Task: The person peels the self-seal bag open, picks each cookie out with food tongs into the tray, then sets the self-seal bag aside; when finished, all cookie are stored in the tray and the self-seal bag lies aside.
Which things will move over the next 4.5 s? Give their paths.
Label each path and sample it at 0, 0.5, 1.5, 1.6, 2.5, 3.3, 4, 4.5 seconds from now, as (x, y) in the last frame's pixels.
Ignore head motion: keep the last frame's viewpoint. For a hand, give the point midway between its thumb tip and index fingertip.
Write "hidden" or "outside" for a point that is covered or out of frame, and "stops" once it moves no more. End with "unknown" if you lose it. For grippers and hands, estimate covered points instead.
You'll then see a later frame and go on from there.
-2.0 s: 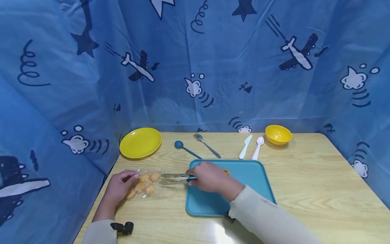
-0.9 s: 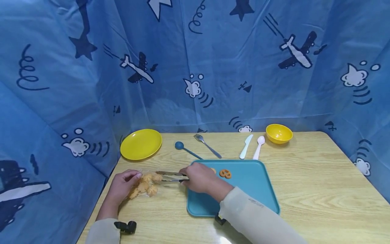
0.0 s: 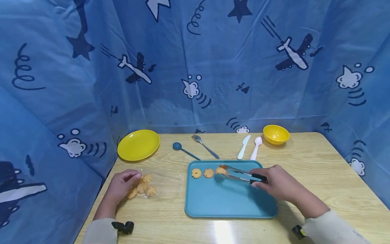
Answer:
metal food tongs: (243, 175) (259, 177) (175, 185) (173, 184) (178, 180) (240, 177) (276, 178) (251, 177)
ridged swirl cookie: (221, 171) (238, 172) stops
star-piped butter cookie: (151, 192) (151, 192) (151, 192) (151, 192) (157, 184) (217, 173) (252, 172) (250, 174)
right hand: (247, 176) (263, 178) (184, 181) (181, 181) (186, 178) (247, 177) (281, 180) (257, 177)

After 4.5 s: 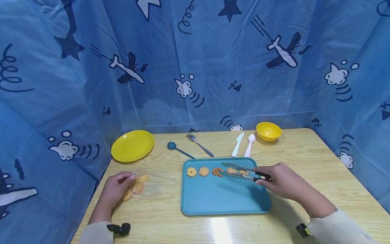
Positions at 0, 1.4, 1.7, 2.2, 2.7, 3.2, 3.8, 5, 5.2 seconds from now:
metal food tongs: (245, 174) (162, 175) (162, 176) (168, 181) (172, 182) (214, 183) (215, 186) (158, 184) (156, 184)
star-piped butter cookie: (143, 179) (143, 179) (142, 178) (150, 183) (155, 184) (190, 182) (200, 192) stops
right hand: (250, 174) (167, 175) (169, 176) (175, 179) (182, 179) (219, 181) (221, 184) (168, 180) (166, 180)

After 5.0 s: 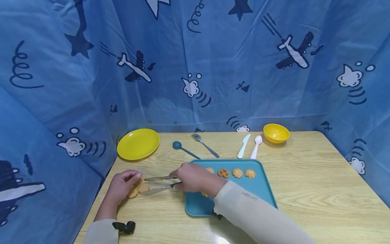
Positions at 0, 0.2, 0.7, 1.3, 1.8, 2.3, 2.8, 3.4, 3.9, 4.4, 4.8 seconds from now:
metal food tongs: (163, 183) (161, 183) (162, 183) (168, 181) (194, 177) (228, 177) (248, 189) (217, 183) (175, 181) (161, 178) (158, 177)
flat round cookie: (144, 188) (144, 188) (145, 186) (151, 184) (172, 178) (204, 174) (223, 185) (224, 192) stops
right hand: (173, 180) (171, 180) (172, 180) (179, 178) (201, 176) (234, 177) (253, 188) (223, 181) (184, 178) (170, 176) (167, 176)

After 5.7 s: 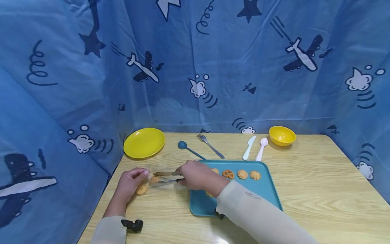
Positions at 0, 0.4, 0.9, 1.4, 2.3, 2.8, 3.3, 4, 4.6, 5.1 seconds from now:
metal food tongs: (169, 178) (179, 177) (230, 176) (264, 188) (203, 177) (167, 184) (162, 183) (170, 183) (173, 181) (197, 178)
darker round cookie: (155, 180) (163, 180) (207, 175) (240, 184) (243, 188) (246, 191) stops
flower-shaped ring cookie: (142, 190) (142, 190) (142, 190) (142, 190) (142, 190) (142, 190) (142, 190) (150, 186) (158, 183) (176, 178)
right hand: (178, 176) (188, 176) (235, 176) (269, 188) (211, 177) (177, 180) (171, 180) (180, 179) (183, 178) (203, 176)

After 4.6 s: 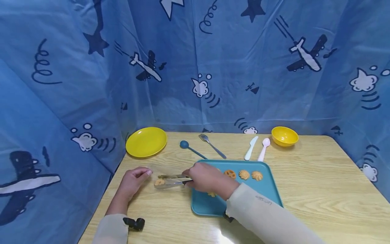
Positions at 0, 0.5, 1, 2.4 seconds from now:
metal food tongs: (175, 180) (198, 177) (263, 185) (307, 183)
flower-shaped ring cookie: (160, 182) (178, 177) (237, 179) (262, 191)
right hand: (185, 178) (205, 175) (267, 184) (310, 186)

